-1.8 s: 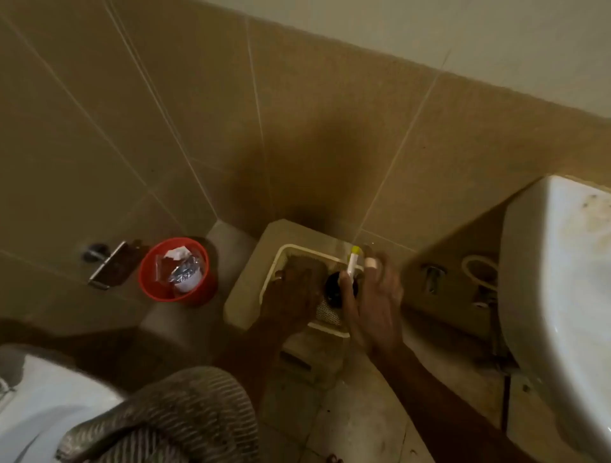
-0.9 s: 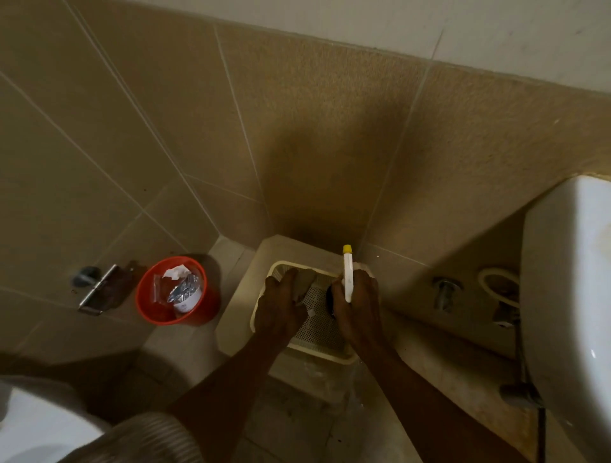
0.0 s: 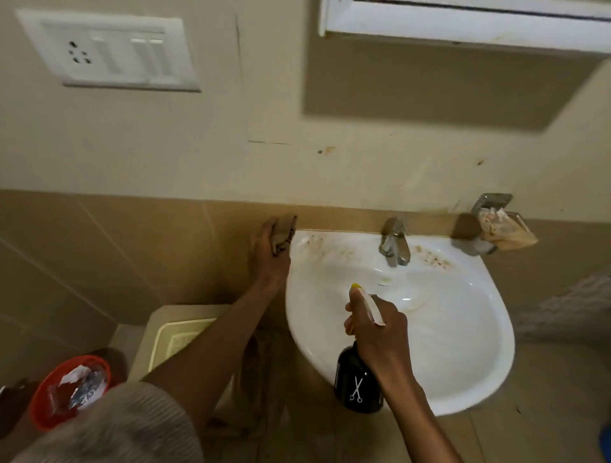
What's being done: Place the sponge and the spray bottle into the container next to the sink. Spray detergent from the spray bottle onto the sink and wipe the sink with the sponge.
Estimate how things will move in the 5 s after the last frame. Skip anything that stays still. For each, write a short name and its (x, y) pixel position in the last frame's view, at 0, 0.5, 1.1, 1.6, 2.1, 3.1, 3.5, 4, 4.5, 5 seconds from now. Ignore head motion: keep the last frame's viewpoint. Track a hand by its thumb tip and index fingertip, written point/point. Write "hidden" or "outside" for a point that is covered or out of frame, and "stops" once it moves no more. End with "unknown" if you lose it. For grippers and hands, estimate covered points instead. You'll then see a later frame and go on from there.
black spray bottle with yellow trigger: (360, 361) (405, 348) (513, 387) (422, 395) (413, 365) (377, 303) (375, 312) (393, 312) (448, 303) (398, 325)
brown cleaning cloth (sponge): (282, 235) (311, 229) (333, 232) (328, 234) (364, 247) (314, 269) (309, 299) (362, 366) (473, 389) (308, 241)
left hand: (294, 242)/(280, 219) (305, 253)/(308, 217) (321, 251)/(328, 222) (316, 253)/(323, 226) (358, 261)/(372, 241) (311, 279)/(319, 266) (312, 318)/(312, 305) (365, 374)/(360, 367) (476, 400)/(477, 379) (304, 246)/(315, 233)
right hand: (356, 287)/(345, 315) (408, 285)/(396, 311) (518, 323)/(501, 341) (393, 339)/(384, 353) (398, 310)/(382, 323) (371, 248)/(359, 261) (372, 252)/(357, 267) (399, 252)/(379, 263) (460, 232)/(434, 248) (387, 263)/(376, 281)

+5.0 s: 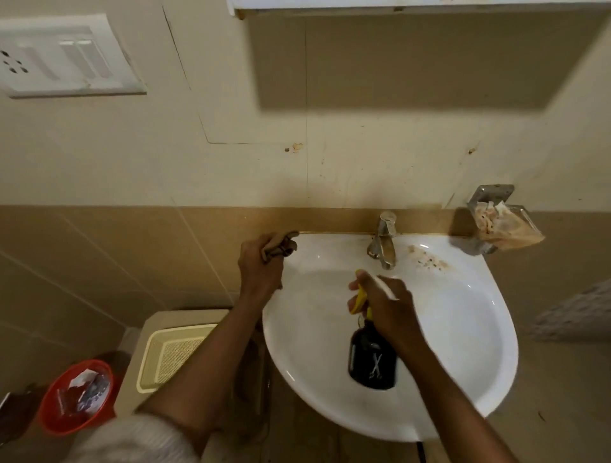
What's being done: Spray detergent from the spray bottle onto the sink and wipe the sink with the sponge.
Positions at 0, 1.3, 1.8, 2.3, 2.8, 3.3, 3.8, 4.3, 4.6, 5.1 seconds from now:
black spray bottle with yellow trigger: (372, 342) (385, 362) (366, 344) (365, 353) (387, 365) (462, 369) (435, 369) (437, 382) (460, 382) (544, 385)
brown cleaning cloth (sponge): (281, 247) (355, 273) (306, 244) (282, 277) (345, 425) (343, 282) (321, 293) (337, 359) (381, 409) (402, 374)
left hand: (275, 254)/(288, 239) (342, 278)/(357, 261) (300, 247)/(304, 238) (271, 288)/(286, 274) (352, 429)/(358, 413) (336, 287)/(342, 277) (307, 302)/(321, 292) (340, 362)/(328, 351) (385, 409)/(376, 398) (399, 373)/(414, 369)
right hand: (362, 271)/(351, 291) (383, 292)/(371, 311) (364, 274)/(351, 287) (359, 284)/(345, 298) (385, 284)/(366, 301) (466, 284)/(438, 299) (432, 293)/(413, 314) (422, 304)/(405, 317) (457, 298)/(432, 309) (570, 287)/(519, 296)

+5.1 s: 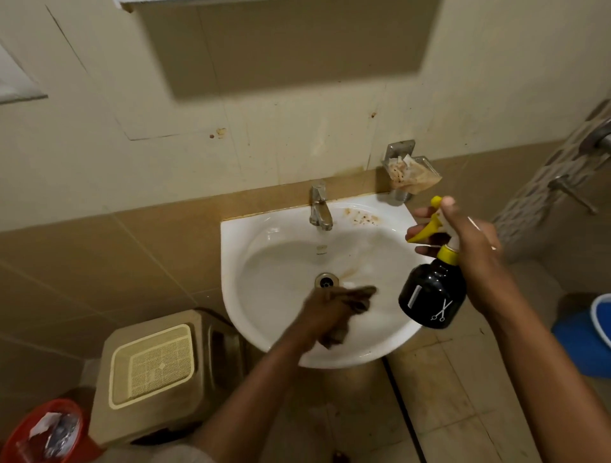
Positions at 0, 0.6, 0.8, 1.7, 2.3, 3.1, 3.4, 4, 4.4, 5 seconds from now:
black spray bottle with yellow trigger: (437, 277) (415, 308) (400, 318) (503, 343) (465, 298) (463, 310) (473, 314) (384, 315) (387, 290) (417, 288)
brown cleaning cloth (sponge): (347, 307) (346, 321) (348, 333) (367, 298) (370, 269) (379, 343) (431, 420) (331, 275) (355, 244) (366, 208)
left hand: (345, 308)/(356, 301) (344, 319)/(343, 320) (339, 331)/(345, 331) (372, 291)/(375, 301) (352, 278)/(375, 261) (383, 347)/(394, 338) (406, 400)/(434, 406) (348, 280)/(344, 266) (362, 255)/(361, 231) (365, 208)/(353, 196)
right hand: (441, 200)/(413, 217) (394, 246)/(380, 264) (384, 254)/(372, 273) (529, 258)/(496, 265) (476, 234)/(450, 250) (490, 236)/(460, 242) (508, 238)/(476, 243) (386, 250)/(374, 271) (387, 229)/(378, 251) (416, 233)/(402, 246)

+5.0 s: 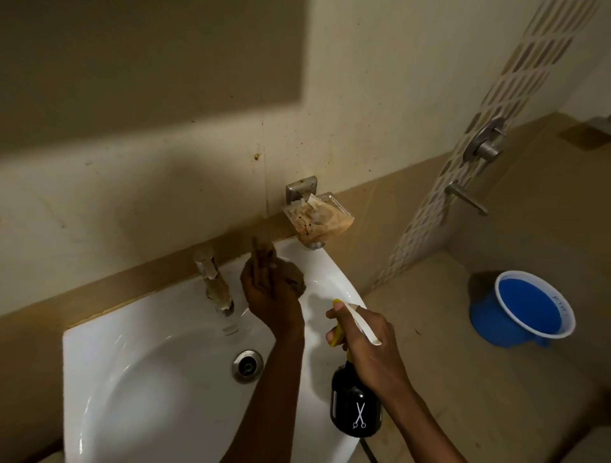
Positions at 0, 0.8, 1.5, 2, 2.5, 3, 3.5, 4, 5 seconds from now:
black spray bottle with yellow trigger: (356, 384) (349, 379) (396, 379) (424, 370) (410, 384) (412, 405) outside outside outside
brown cleaning cloth (sponge): (276, 267) (267, 253) (326, 263) (371, 345) (295, 279) (277, 337) (299, 432) outside (93, 407)
left hand: (275, 268)/(257, 255) (291, 270)/(261, 257) (335, 284)/(321, 271) (368, 330)/(364, 331) (287, 316)/(300, 279) (270, 364)/(278, 342) (295, 449)/(306, 431) outside (89, 427)/(99, 411)
right hand: (340, 303)/(327, 323) (339, 299)/(326, 323) (403, 294)/(379, 315) (441, 280)/(410, 309) (422, 291)/(393, 324) (419, 304)/(390, 331) (432, 338)/(385, 374) (472, 417)/outside (185, 451)/outside

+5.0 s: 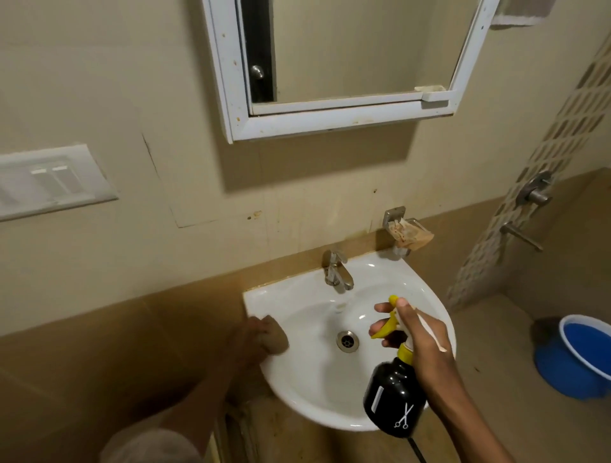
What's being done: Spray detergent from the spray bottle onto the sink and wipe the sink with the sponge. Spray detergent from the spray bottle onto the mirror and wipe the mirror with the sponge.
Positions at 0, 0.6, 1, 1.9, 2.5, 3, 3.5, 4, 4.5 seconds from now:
black spray bottle with yellow trigger: (398, 379) (363, 189) hidden hidden hidden hidden (343, 220) (359, 240) hidden
brown cleaning cloth (sponge): (272, 336) (183, 162) hidden hidden hidden hidden (230, 76) (251, 197) outside
left hand: (273, 345)/(272, 341) (169, 267)/(173, 259) unknown

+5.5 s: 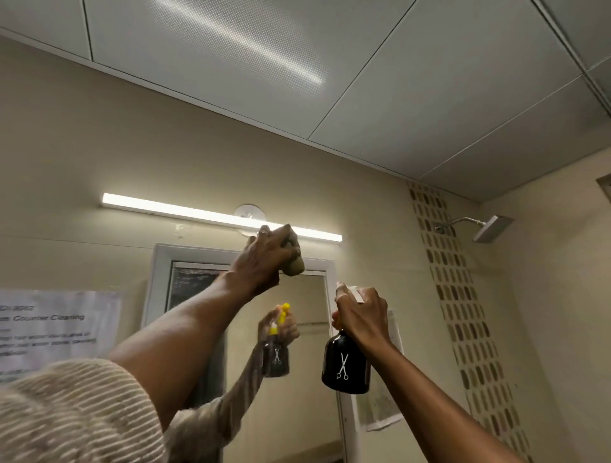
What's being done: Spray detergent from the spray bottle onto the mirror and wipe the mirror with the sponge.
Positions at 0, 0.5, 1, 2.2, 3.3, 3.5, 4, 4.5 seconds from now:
black spray bottle with yellow trigger: (346, 347) (401, 374) (376, 389) (373, 455) outside outside outside outside
brown cleaning cloth (sponge): (287, 251) (335, 277) (273, 264) outside (354, 304) (361, 301) (349, 323) outside
left hand: (276, 276)/(294, 253) (333, 277)/(340, 261) (277, 262)/(277, 249) outside (347, 314)/(355, 298) (353, 304)/(360, 291) (346, 336)/(347, 317) outside
right hand: (340, 285)/(337, 308) (383, 299)/(377, 325) (358, 299)/(347, 327) (347, 329)/(335, 369) outside outside outside outside

